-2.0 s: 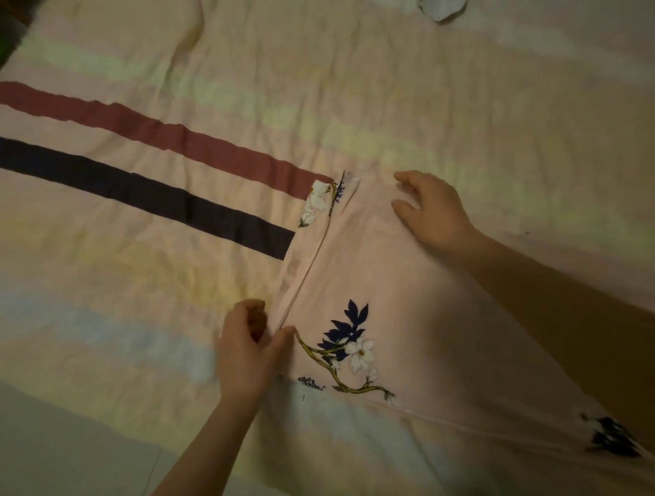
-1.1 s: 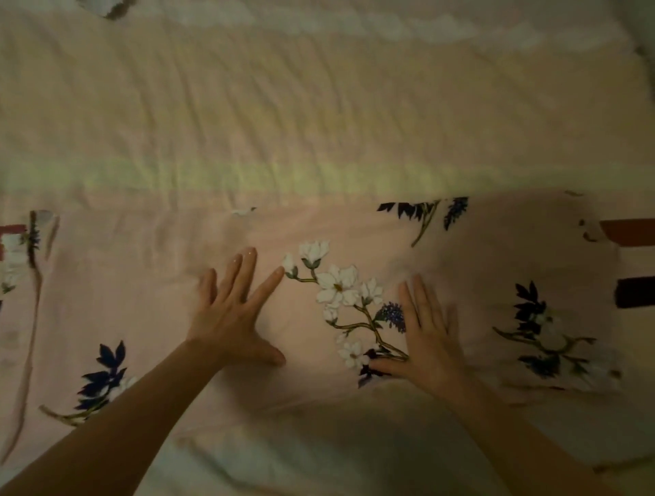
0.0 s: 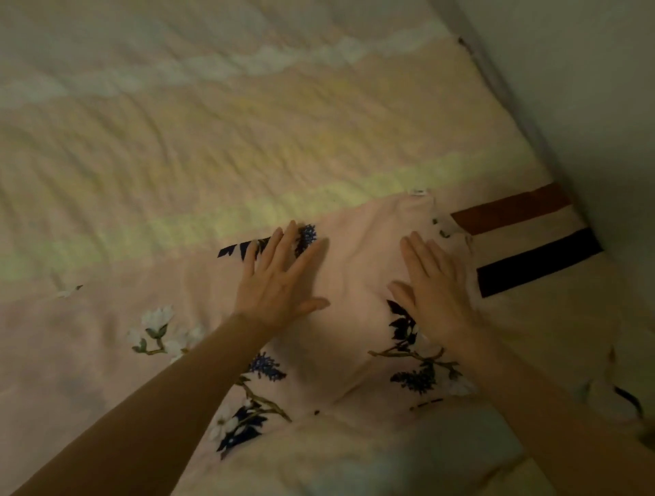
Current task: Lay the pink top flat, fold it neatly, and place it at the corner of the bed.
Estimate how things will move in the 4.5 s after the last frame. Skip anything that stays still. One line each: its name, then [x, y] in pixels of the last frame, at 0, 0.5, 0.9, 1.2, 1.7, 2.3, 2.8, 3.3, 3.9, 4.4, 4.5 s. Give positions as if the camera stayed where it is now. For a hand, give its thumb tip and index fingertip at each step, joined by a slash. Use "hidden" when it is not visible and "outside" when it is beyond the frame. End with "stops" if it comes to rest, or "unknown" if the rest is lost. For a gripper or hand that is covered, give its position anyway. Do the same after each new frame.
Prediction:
pink floral top: [205, 363] [225, 340] [241, 340] [248, 339] [267, 381] [259, 391] [248, 395] [260, 389] [253, 391] [216, 397] [206, 401]
left hand: [332, 297]/[318, 231] [343, 220]/[320, 211] [348, 219]/[339, 226] [362, 235]/[359, 242] [389, 326]/[388, 328] [391, 389]/[403, 384] [395, 408]/[395, 398] [387, 367]/[374, 311] [385, 378]/[347, 298] [190, 390]/[187, 355] [144, 405]/[146, 374]
right hand: [391, 277]/[403, 241] [405, 200]/[407, 176] [417, 203]/[424, 198] [442, 219]/[445, 212] [479, 308]/[483, 300] [477, 372]/[479, 360] [480, 383]/[480, 374] [409, 337]/[427, 293] [411, 344]/[444, 296] [245, 397]/[255, 380] [208, 411]/[221, 394]

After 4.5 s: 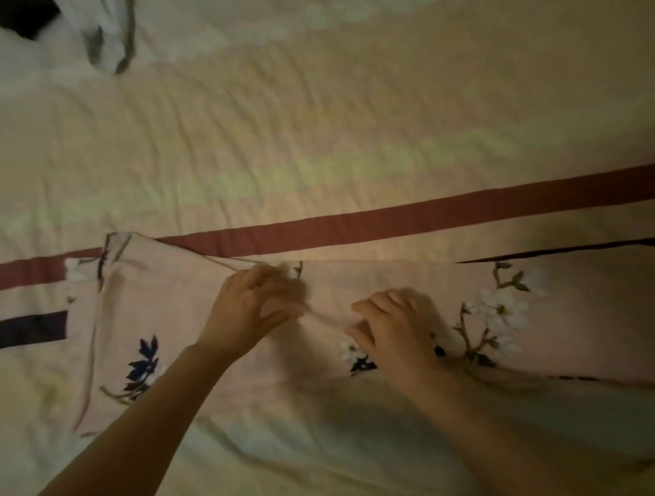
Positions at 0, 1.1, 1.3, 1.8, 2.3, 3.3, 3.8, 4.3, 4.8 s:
pink floral top: [343, 322] [306, 321] [305, 321] [288, 332] [287, 344] [277, 355] [272, 362] [242, 371] [193, 406]
left hand: [297, 313]/[293, 291] [179, 275]/[181, 262] [151, 277]/[152, 267] [96, 358]/[95, 344] [113, 429]/[112, 410] [155, 395]/[137, 337] [137, 397]/[102, 332] [103, 403]/[47, 387] [90, 410]/[81, 408]
right hand: [345, 331]/[355, 319] [245, 298]/[240, 302] [244, 306]/[237, 307] [235, 352]/[232, 349] [252, 394]/[243, 391] [209, 393]/[220, 316] [216, 407]/[256, 310] [118, 378]/[129, 318] [74, 356]/[79, 335]

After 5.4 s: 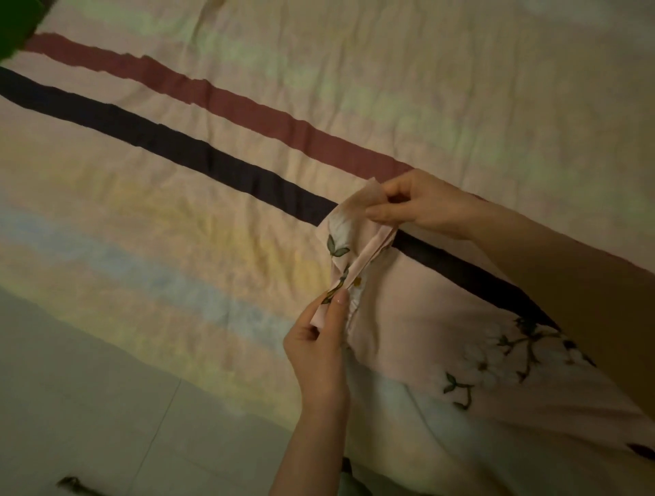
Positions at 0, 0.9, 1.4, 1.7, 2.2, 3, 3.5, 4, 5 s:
pink floral top: [476, 363] outside outside outside outside outside outside outside [516, 347]
left hand: [341, 295]/[347, 306] outside outside outside outside outside outside [626, 423]/[592, 419] [395, 278]/[392, 278]
right hand: [364, 215]/[364, 218] outside outside outside outside outside outside [624, 362]/[602, 336] [418, 240]/[423, 238]

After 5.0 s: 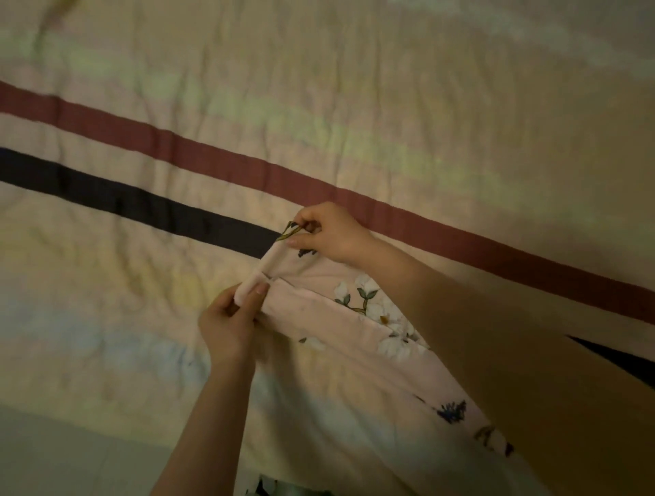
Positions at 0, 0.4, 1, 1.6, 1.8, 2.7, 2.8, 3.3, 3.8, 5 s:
pink floral top: [384, 337] [336, 304] [413, 328] [440, 337] [442, 342] [441, 345] [444, 346] [449, 349] [502, 358] outside
left hand: [266, 284]/[261, 285] [212, 253]/[203, 250] [329, 305]/[322, 293] [479, 389]/[475, 377] [492, 401]/[487, 384] [411, 348]/[399, 292] [413, 351]/[400, 291] [393, 310]/[397, 277] [456, 319]/[508, 291] outside
right hand: [286, 243]/[292, 240] [240, 204]/[235, 197] [369, 251]/[361, 240] [510, 346]/[507, 332] [509, 356]/[509, 341] [450, 376]/[480, 329] [454, 375]/[485, 331] [490, 359]/[508, 335] [534, 373]/[559, 337] outside

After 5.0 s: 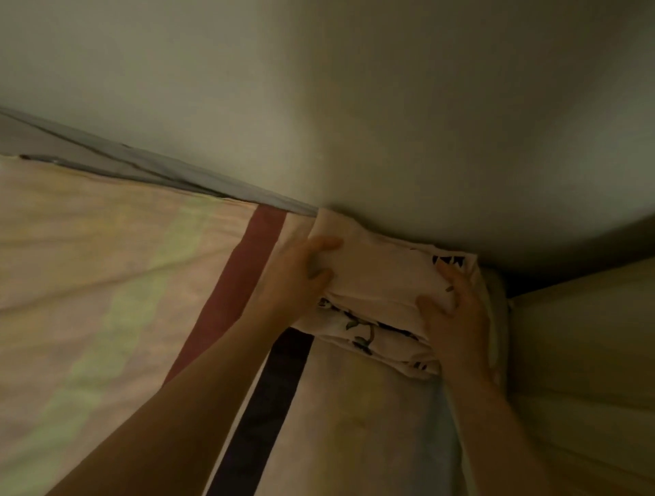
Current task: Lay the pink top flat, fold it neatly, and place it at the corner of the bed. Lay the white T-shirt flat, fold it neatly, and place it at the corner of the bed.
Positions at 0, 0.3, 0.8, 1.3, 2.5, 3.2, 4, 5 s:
pink floral top: [381, 295] [377, 298] [375, 291] [398, 286] stops
left hand: [328, 269]/[341, 238] [328, 271]/[331, 240] [306, 262]/[294, 204] unknown

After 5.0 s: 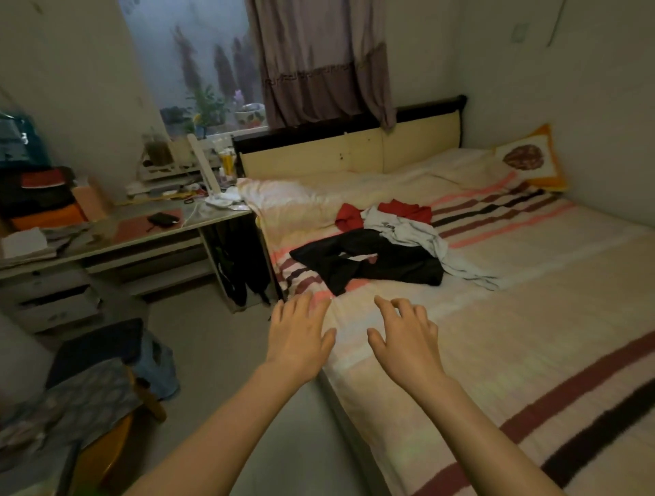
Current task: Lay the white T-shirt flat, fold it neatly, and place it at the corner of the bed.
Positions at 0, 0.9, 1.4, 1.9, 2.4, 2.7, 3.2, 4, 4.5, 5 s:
white T-shirt: [414, 235] [414, 235] [414, 235] [414, 235] [401, 237] [399, 225] [394, 192] [365, 151] [361, 147] [386, 156]
left hand: [338, 320]/[330, 287] [329, 191]/[332, 182] [344, 186]/[350, 178] [357, 228]/[367, 221] [366, 226]/[373, 224] [379, 201]/[376, 202] [389, 147]/[382, 151] [354, 71]/[352, 80] [341, 54]/[333, 66] [365, 42]/[369, 61]
right hand: [367, 320]/[376, 288] [348, 195]/[357, 185] [361, 193]/[370, 187] [377, 233]/[385, 226] [387, 228]/[388, 231] [397, 216]/[398, 216] [408, 159]/[405, 161] [376, 97]/[380, 96] [381, 71]/[377, 74] [378, 63]/[384, 80]

